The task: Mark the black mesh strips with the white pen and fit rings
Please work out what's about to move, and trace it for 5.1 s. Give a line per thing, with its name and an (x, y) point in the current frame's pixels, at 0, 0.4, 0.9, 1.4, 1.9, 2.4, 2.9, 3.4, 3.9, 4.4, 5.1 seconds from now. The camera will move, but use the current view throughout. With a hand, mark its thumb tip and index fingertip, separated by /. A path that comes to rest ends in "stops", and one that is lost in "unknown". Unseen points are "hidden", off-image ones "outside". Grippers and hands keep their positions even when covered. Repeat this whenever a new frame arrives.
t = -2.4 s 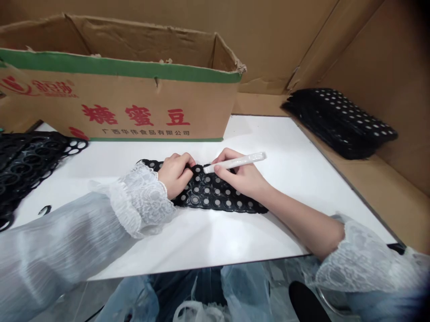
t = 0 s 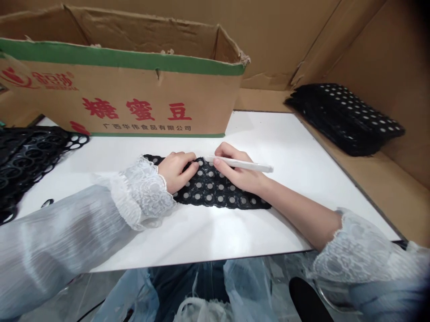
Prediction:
white pen: (239, 164) (238, 166) (239, 166) (239, 159) (242, 158) (238, 161) (234, 163) (249, 146) (246, 157) (236, 164) (243, 161)
black mesh strip with rings: (206, 183) (206, 185) (206, 185) (205, 182) (205, 180) (203, 179) (201, 180) (210, 175) stops
left hand: (199, 163)/(193, 171) (199, 164)/(194, 171) (199, 166)/(195, 171) (198, 162)/(193, 170) (198, 160)/(190, 170) (197, 159)/(191, 170) (199, 161)/(191, 174) (212, 168)/(202, 167) (210, 170)/(200, 170) (208, 169)/(195, 169) (208, 169)/(196, 167)
right hand: (216, 159)/(221, 165) (216, 162)/(221, 167) (215, 163)/(220, 168) (215, 157)/(220, 163) (218, 158)/(222, 167) (214, 159)/(219, 168) (213, 159)/(217, 168) (229, 154)/(235, 161) (224, 160)/(231, 168) (217, 160)/(221, 165) (222, 164)/(230, 177)

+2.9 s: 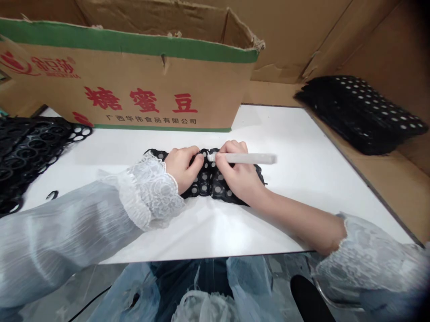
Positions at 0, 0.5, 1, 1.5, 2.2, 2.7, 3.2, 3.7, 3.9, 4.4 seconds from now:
white pen: (242, 158) (259, 141) (254, 153) (243, 160) (251, 156) (251, 165) (258, 161) (254, 160) (253, 164) (243, 175)
black mesh strip with rings: (207, 175) (216, 170) (217, 171) (217, 170) (217, 171) (219, 171) (220, 172) (217, 176) stops
left hand: (205, 156)/(196, 169) (219, 164)/(207, 163) (216, 166)/(205, 165) (214, 165)/(200, 165) (214, 165)/(201, 163) (211, 162)/(199, 162) (211, 162)/(201, 157) (209, 181)/(204, 160) (212, 181)/(200, 169) (210, 180)/(202, 177)
right hand: (219, 154)/(223, 164) (236, 149)/(243, 157) (231, 156)/(239, 164) (224, 155)/(227, 161) (228, 160)/(236, 174) (228, 163)/(240, 175) (234, 162)/(248, 173) (229, 167)/(238, 177) (228, 170)/(239, 179) (222, 170)/(230, 179)

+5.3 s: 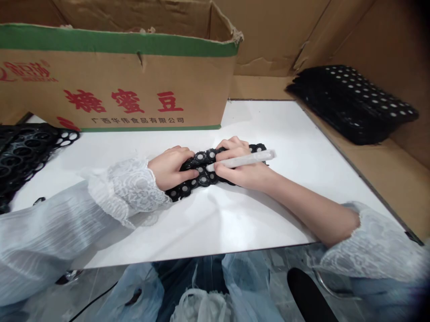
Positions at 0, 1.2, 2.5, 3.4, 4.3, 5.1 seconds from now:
white pen: (241, 161) (247, 157) (233, 166) (222, 145) (218, 144) (234, 143)
black mesh strip with rings: (205, 170) (203, 173) (200, 159) (197, 159) (197, 158) (201, 159)
left hand: (199, 173)/(191, 170) (200, 179)/(199, 177) (194, 162)/(190, 146) (193, 173)/(187, 169) (195, 168)/(185, 173) (201, 172)/(200, 165)
right hand: (216, 165)/(227, 175) (224, 166)/(228, 178) (212, 165)/(218, 167) (209, 146)/(214, 152) (209, 154)/(214, 150) (223, 146)/(231, 140)

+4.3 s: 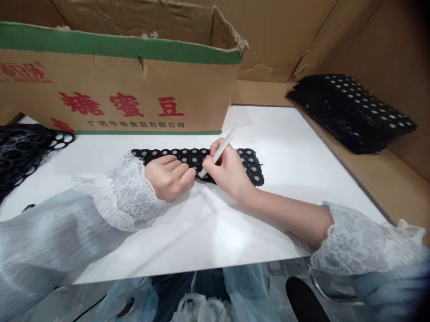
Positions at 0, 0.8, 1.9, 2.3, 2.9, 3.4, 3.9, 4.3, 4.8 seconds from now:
white pen: (219, 151) (235, 150) (228, 146) (233, 140) (230, 141) (231, 144) (228, 142) (241, 137) (244, 158)
black mesh strip with rings: (197, 165) (202, 165) (201, 163) (203, 162) (202, 168) (203, 168) (204, 166) (205, 172) (205, 173)
left hand: (195, 175)/(184, 180) (201, 179)/(200, 171) (204, 169)/(194, 177) (204, 172)/(200, 167) (205, 172)/(197, 175) (207, 177)/(199, 176) (204, 173)/(197, 172) (204, 168)/(201, 155) (200, 158)/(202, 153)
right hand: (210, 160)/(215, 157) (224, 153)/(232, 147) (220, 161)/(223, 153) (223, 145)/(231, 142) (221, 146)/(228, 143) (222, 150)/(229, 146) (219, 156)/(222, 150) (227, 144)/(232, 144) (224, 152)/(230, 161)

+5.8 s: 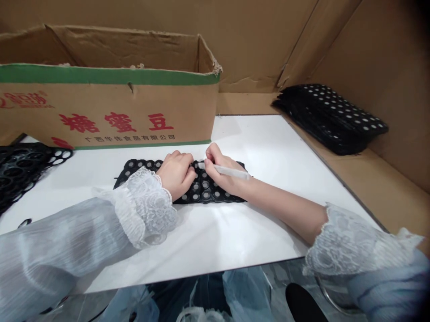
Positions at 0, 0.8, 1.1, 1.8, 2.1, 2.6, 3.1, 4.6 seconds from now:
white pen: (225, 171) (239, 156) (240, 171) (237, 164) (234, 169) (222, 176) (240, 164) (232, 168)
left hand: (192, 169)/(192, 172) (197, 162)/(188, 171) (196, 163)/(185, 172) (194, 173)/(189, 172) (194, 172)/(188, 174) (194, 173)/(185, 175) (192, 165)/(182, 168) (202, 162)/(200, 164)
right hand: (206, 161)/(208, 162) (220, 147)/(219, 164) (218, 158)/(215, 171) (216, 159)/(224, 175) (213, 163)/(218, 174) (203, 163)/(207, 168) (218, 153)/(218, 170) (213, 155)/(216, 167)

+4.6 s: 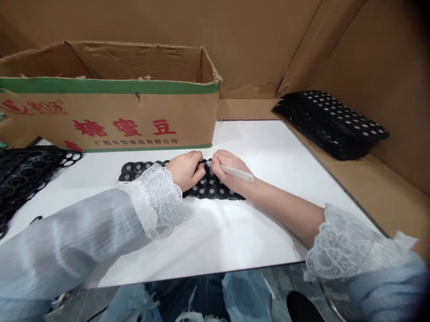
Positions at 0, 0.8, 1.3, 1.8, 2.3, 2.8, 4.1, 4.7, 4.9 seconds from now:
white pen: (231, 171) (244, 167) (242, 165) (240, 168) (227, 173) (242, 164) (234, 168) (223, 176) (235, 163)
black mesh strip with rings: (195, 182) (198, 180) (199, 179) (198, 178) (198, 175) (197, 172) (196, 181) (195, 177) (197, 177)
left hand: (202, 165)/(200, 167) (202, 160)/(193, 165) (205, 170)/(200, 165) (204, 170)/(194, 171) (203, 167)/(192, 168) (200, 161)/(191, 164) (200, 184)/(196, 182) (200, 180)/(195, 179) (198, 175)/(192, 175)
right hand: (212, 158)/(215, 170) (223, 152)/(220, 168) (221, 156)/(228, 172) (219, 160)/(226, 172) (212, 160)/(215, 169) (221, 154)/(226, 169) (214, 169)/(221, 183) (206, 168)/(213, 179) (215, 163)/(222, 175)

